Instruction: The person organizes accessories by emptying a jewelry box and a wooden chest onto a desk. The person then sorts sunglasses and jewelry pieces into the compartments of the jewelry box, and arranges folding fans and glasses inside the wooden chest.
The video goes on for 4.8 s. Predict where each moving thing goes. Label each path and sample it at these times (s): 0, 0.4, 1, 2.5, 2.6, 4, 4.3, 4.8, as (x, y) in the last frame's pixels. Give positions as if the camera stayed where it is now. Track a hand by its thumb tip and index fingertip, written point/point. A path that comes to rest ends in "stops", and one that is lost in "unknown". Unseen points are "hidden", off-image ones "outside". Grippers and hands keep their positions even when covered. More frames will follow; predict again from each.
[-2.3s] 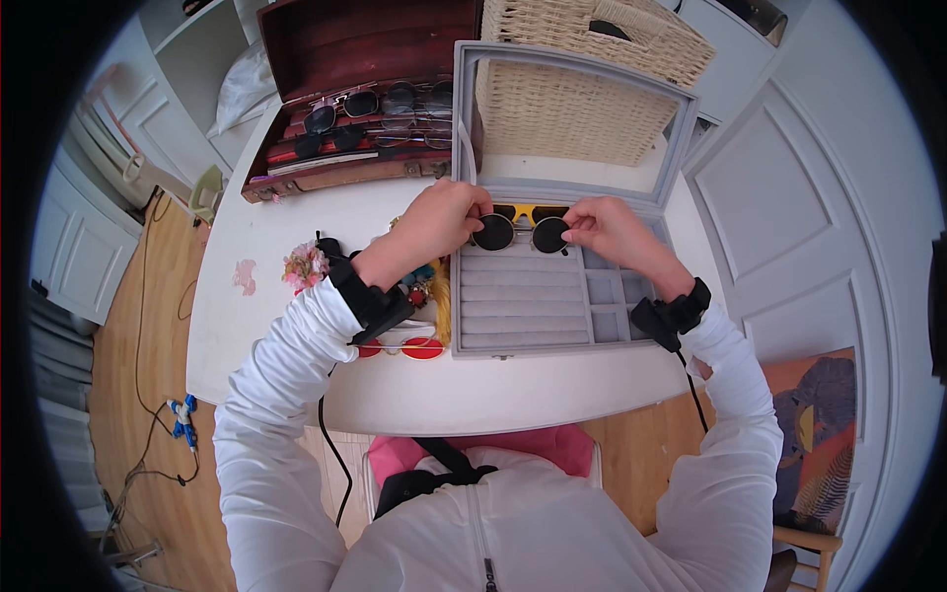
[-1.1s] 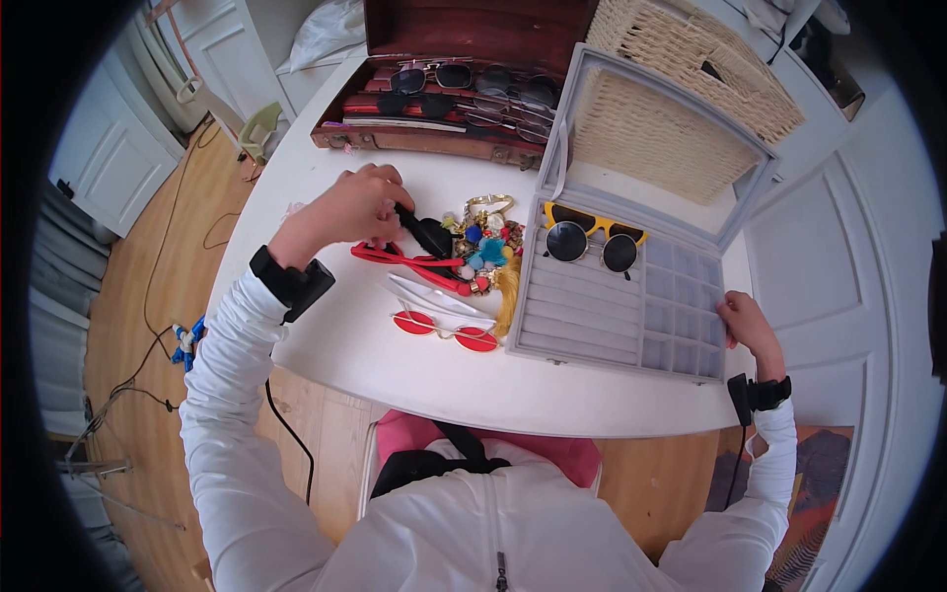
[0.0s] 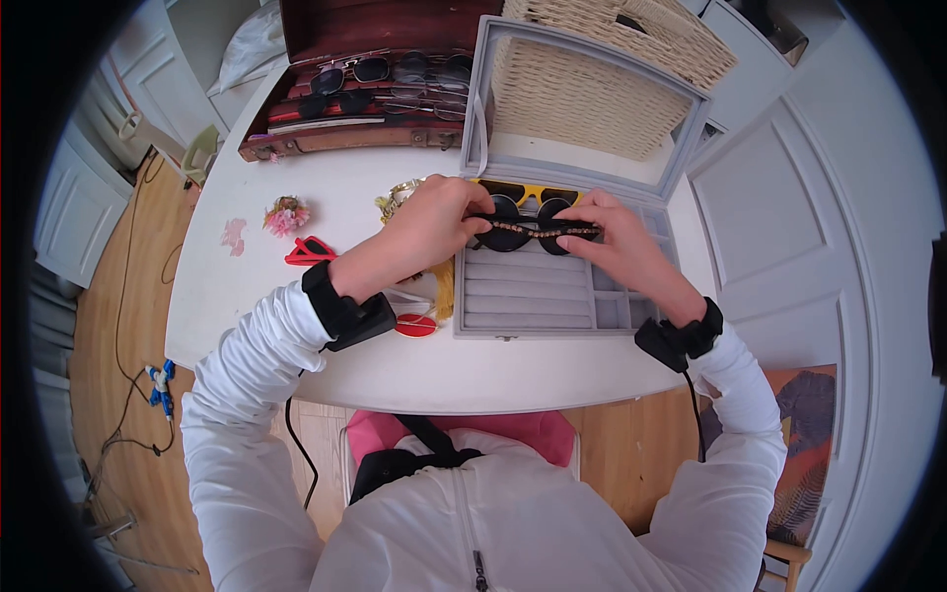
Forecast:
white cat-eye sunglasses: hidden hidden (368, 289) (534, 267) (534, 265) (528, 256) stops
red cat-eye sunglasses: (314, 253) (314, 253) (314, 253) (314, 253) (314, 253) (534, 280) (532, 281) (526, 282)
oval red-lens sunglasses: (410, 324) (410, 324) (410, 324) (410, 324) (410, 324) (410, 324) (410, 324) (380, 323)
left hand: (484, 227)/(487, 212) (481, 227)/(483, 213) (324, 294)/(335, 257) (482, 268)/(491, 249) (480, 268)/(489, 246) (476, 276)/(480, 265) (444, 288)/(449, 260) (336, 343)/(345, 325)
right hand: (569, 240)/(564, 214) (567, 243)/(567, 222) (533, 244)/(529, 212) (573, 277)/(578, 258) (572, 277)/(579, 255) (573, 292)/(577, 271) (577, 292)/(583, 262) (550, 303)/(552, 270)

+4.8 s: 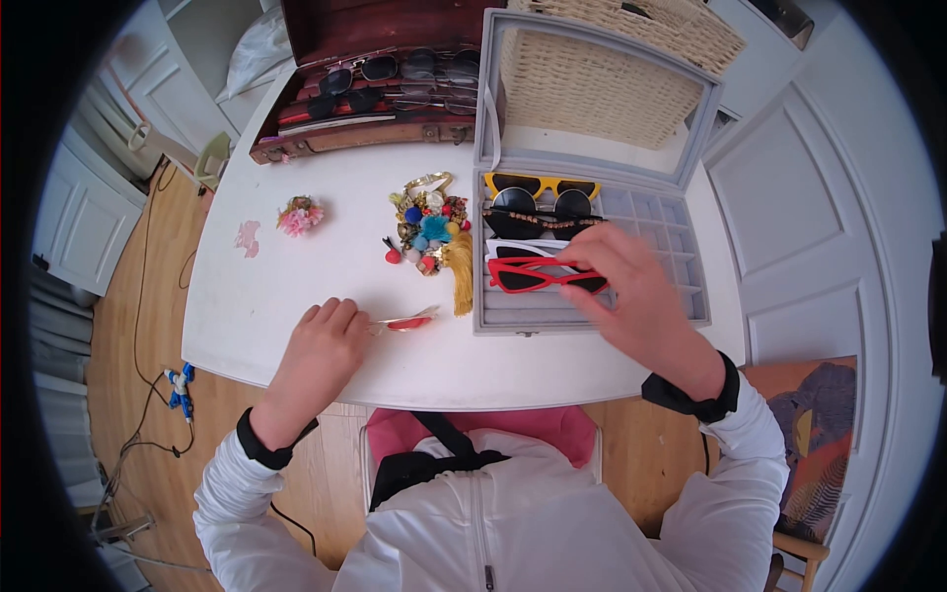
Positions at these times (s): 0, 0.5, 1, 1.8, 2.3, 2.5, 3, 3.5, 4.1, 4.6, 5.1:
oval red-lens sunglasses: (397, 321) (571, 291) (555, 303) (551, 289) stops
pink flower hair accessory: (300, 216) (300, 216) (300, 216) (300, 223) (533, 293) (637, 200) (680, 206) stops
gold LOVE hair clip: (429, 182) (429, 182) (429, 182) (429, 182) (429, 182) (429, 182) (429, 182) (429, 182) (515, 100) (584, 207) (574, 287)
left hand: (353, 342)/(361, 324) (509, 297)/(521, 277) (494, 305)/(495, 291) (309, 235)/(308, 214) (528, 270)/(538, 233) (379, 224)/(371, 175) (253, 248)/(250, 216) (398, 180)/(401, 161) (512, 97)/(514, 86) (533, 250)/(545, 218) (549, 305)/(563, 287)
right hand: (570, 297)/(571, 262) (610, 300)/(607, 287) (589, 304)/(589, 295) (633, 282)/(632, 262) (545, 294)/(536, 225) (650, 198)/(665, 181) (680, 207)/(687, 196) (664, 194)/(670, 174) (546, 115)/(532, 110) (648, 175)/(636, 204) (600, 311)/(586, 289)

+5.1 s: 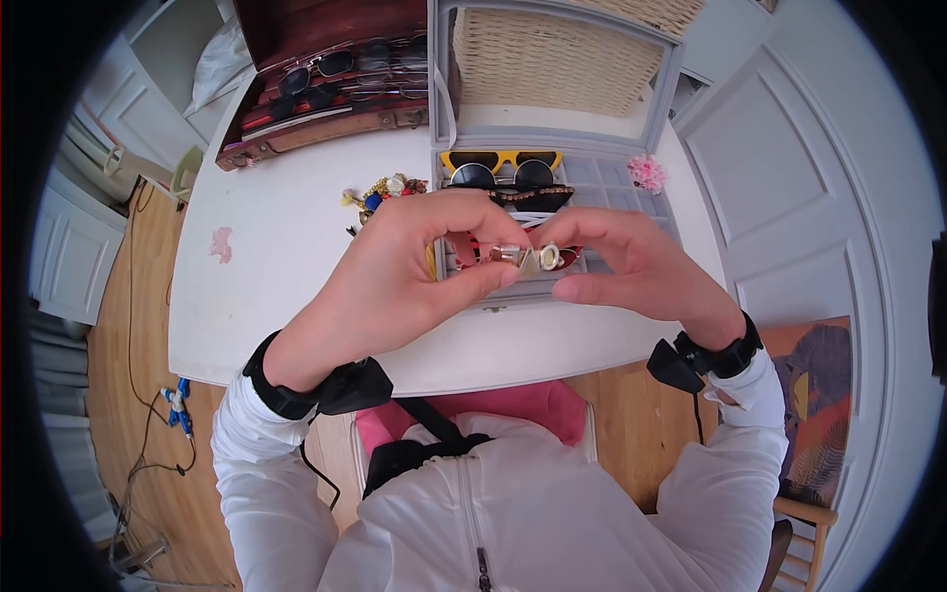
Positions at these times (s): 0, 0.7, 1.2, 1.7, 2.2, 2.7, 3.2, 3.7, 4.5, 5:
gold LOVE hair clip: (530, 256) (504, 194) (526, 226) (534, 227) (518, 288) (517, 290) (505, 291) (514, 294) stops
blue pom-pom clip: (373, 201) (373, 201) (373, 201) (373, 201) (373, 201) (373, 201) (373, 201) (371, 198) (641, 167) (608, 172)
left hand: (500, 276)/(514, 256) (542, 320)/(552, 220) (480, 221)/(494, 224) (471, 235)/(491, 212) (472, 290)/(466, 286) (472, 289)/(459, 288) (452, 274)/(430, 260) (369, 204)/(364, 191) (340, 203)/(351, 180) (343, 200)/(343, 195)
right hand: (559, 278)/(543, 257) (536, 208)/(504, 211) (562, 221)/(524, 218) (605, 238)/(584, 209) (567, 287)/(567, 282) (565, 284)/(566, 286) (559, 287)/(578, 286) (513, 135)/(533, 140) (637, 173)/(639, 164) (622, 166)/(623, 147)

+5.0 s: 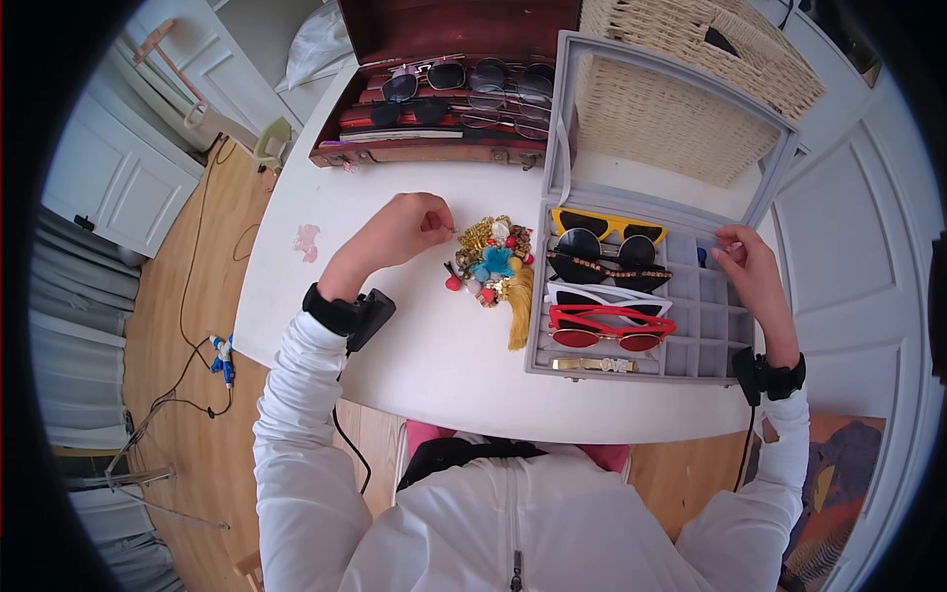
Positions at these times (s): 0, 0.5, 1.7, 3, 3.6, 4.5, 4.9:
round metal-rimmed dark sunglasses: (608, 249) (608, 249) (608, 249) (608, 249) (608, 249) (604, 231) (584, 225)
black studded sunglasses: (608, 274) (608, 274) (608, 274) (608, 274) (608, 274) (605, 258) (588, 253)
white cat-eye sunglasses: (608, 297) (608, 297) (608, 297) (608, 297) (608, 297) (605, 286) (593, 283)
pink flower hair accessory: (731, 255) (731, 255) (731, 255) (731, 255) (731, 255) (741, 254) (734, 234)
blue pom-pom clip: (701, 255) (701, 255) (701, 255) (701, 255) (701, 255) (704, 248) (695, 233)
pale yellow pom-pom clip: (448, 231) (626, 271) (713, 252) (713, 252) (713, 252) (715, 246) (708, 231)
small gold ornament: hidden hidden (669, 252) (677, 252) (677, 252) (677, 244) (661, 229)
pile of gold jewelry: (496, 246) (496, 246) (496, 246) (474, 267) (464, 238) (474, 257) (474, 257)
gray jewelry box with glass lid: (641, 296) (641, 296) (641, 296) (641, 296) (641, 296) (634, 285) (627, 275)
yellow tassel earrings: (518, 306) (518, 306) (518, 306) (505, 299) (484, 270) (483, 297) (483, 297)
left hand: (445, 235)/(445, 230) (609, 278)/(609, 235) (599, 268)/(602, 219) (469, 305)/(489, 279) (460, 280)/(467, 266) (554, 134)/(551, 116) (487, 149)/(491, 119)
right hand: (717, 254)/(721, 234) (647, 285)/(646, 265) (662, 267)/(655, 249) (748, 344)/(750, 308) (752, 336)/(750, 286) (749, 333)/(751, 283) (752, 318)/(752, 269)

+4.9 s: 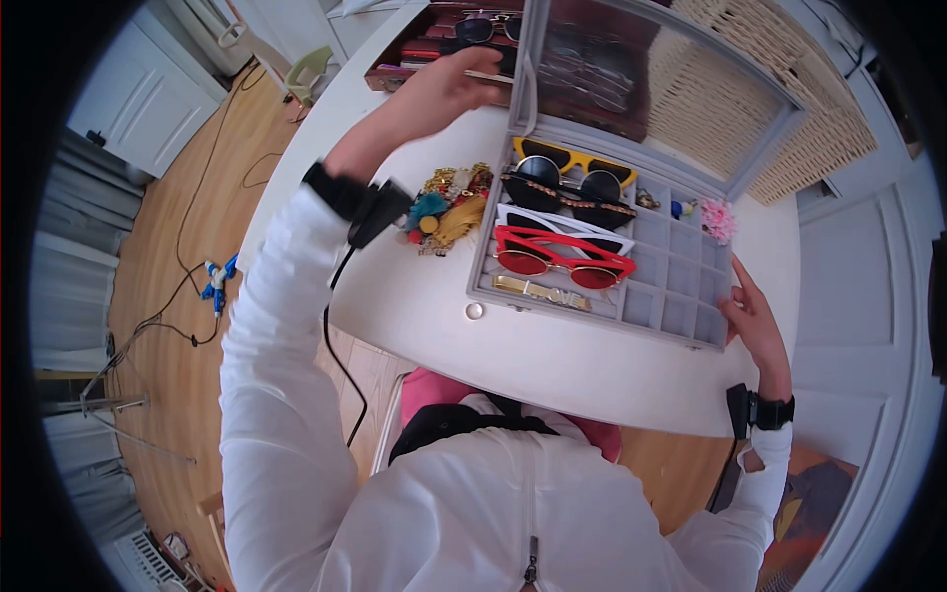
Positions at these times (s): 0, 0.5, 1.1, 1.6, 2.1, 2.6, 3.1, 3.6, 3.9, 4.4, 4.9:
red pom-pom clip: hidden (412, 203) (412, 203) (412, 203) (412, 203) (412, 203) (416, 159) (694, 205) (678, 209) stops
teal tassel pom-pom earring: (426, 209) (426, 209) (426, 209) (426, 209) (426, 209) (426, 209) (426, 209) (426, 201) (425, 197) (425, 189) (604, 187)
left hand: (489, 96)/(499, 72) (481, 319)/(464, 298) (586, 333)/(602, 286) (395, 230)/(406, 212) (560, 253)/(577, 243) (396, 187)/(405, 155) (417, 180)/(414, 168) (554, 188)/(566, 126) (409, 198)/(419, 177) (427, 174)/(433, 162) (568, 136)/(577, 130)
right hand: (721, 302)/(730, 258) (735, 290)/(746, 250) (635, 310)/(625, 279) (657, 232)/(656, 214) (637, 262)/(620, 243) (651, 220)/(656, 211) (649, 215)/(648, 200) (700, 205)/(697, 201) (688, 209)/(689, 204) (695, 199)/(694, 190) (624, 236)/(604, 206)

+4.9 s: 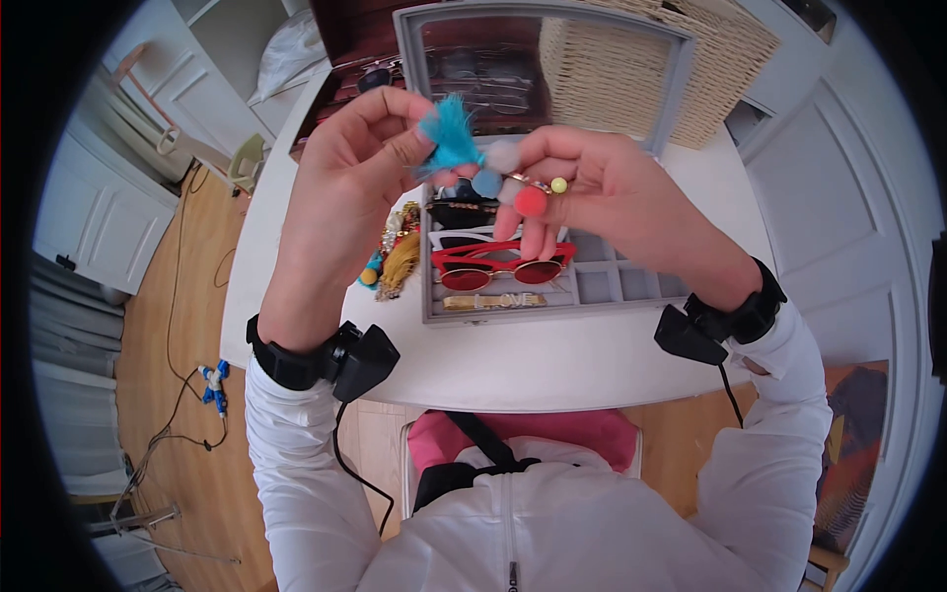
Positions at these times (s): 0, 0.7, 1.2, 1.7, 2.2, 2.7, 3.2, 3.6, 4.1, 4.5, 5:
teal tassel pom-pom earring: (481, 160) (656, 201) (654, 209) (654, 209) (654, 209) (654, 209) (654, 209) (654, 209) (654, 209) (654, 209) hidden
teal and red tassel earring: (370, 268) (370, 268) (365, 264) (531, 168) (672, 204) (660, 247) stops
mustard pom-pom black clip: (367, 277) (367, 277) (349, 263) (509, 160) (421, 195) (453, 221) (607, 316) (630, 143) (610, 172) (593, 164) hidden
yellow tassel earrings: (398, 265) (398, 265) (398, 265) (398, 265) (398, 265) (398, 265) (398, 265) (398, 265) (398, 265) (354, 199) (555, 157)
left hand: (425, 124)/(438, 118) (340, 245)/(339, 232) (355, 265)/(349, 258) (463, 156)/(479, 146) (404, 197)/(409, 189) (450, 224)/(454, 217) (586, 330)/(589, 281) (330, 233)/(331, 212) (372, 256)/(369, 244) (363, 237)/(360, 233) (528, 189)/(546, 152)
right hand: (526, 205)/(498, 184) (661, 210)/(672, 210) (668, 191)/(667, 176) (524, 223)/(501, 178) (692, 212)/(681, 205) (683, 260)/(675, 244) (604, 337)/(599, 313) (637, 154)/(640, 143) (631, 180)/(624, 170) (621, 161)/(605, 132) (606, 197)/(611, 175)

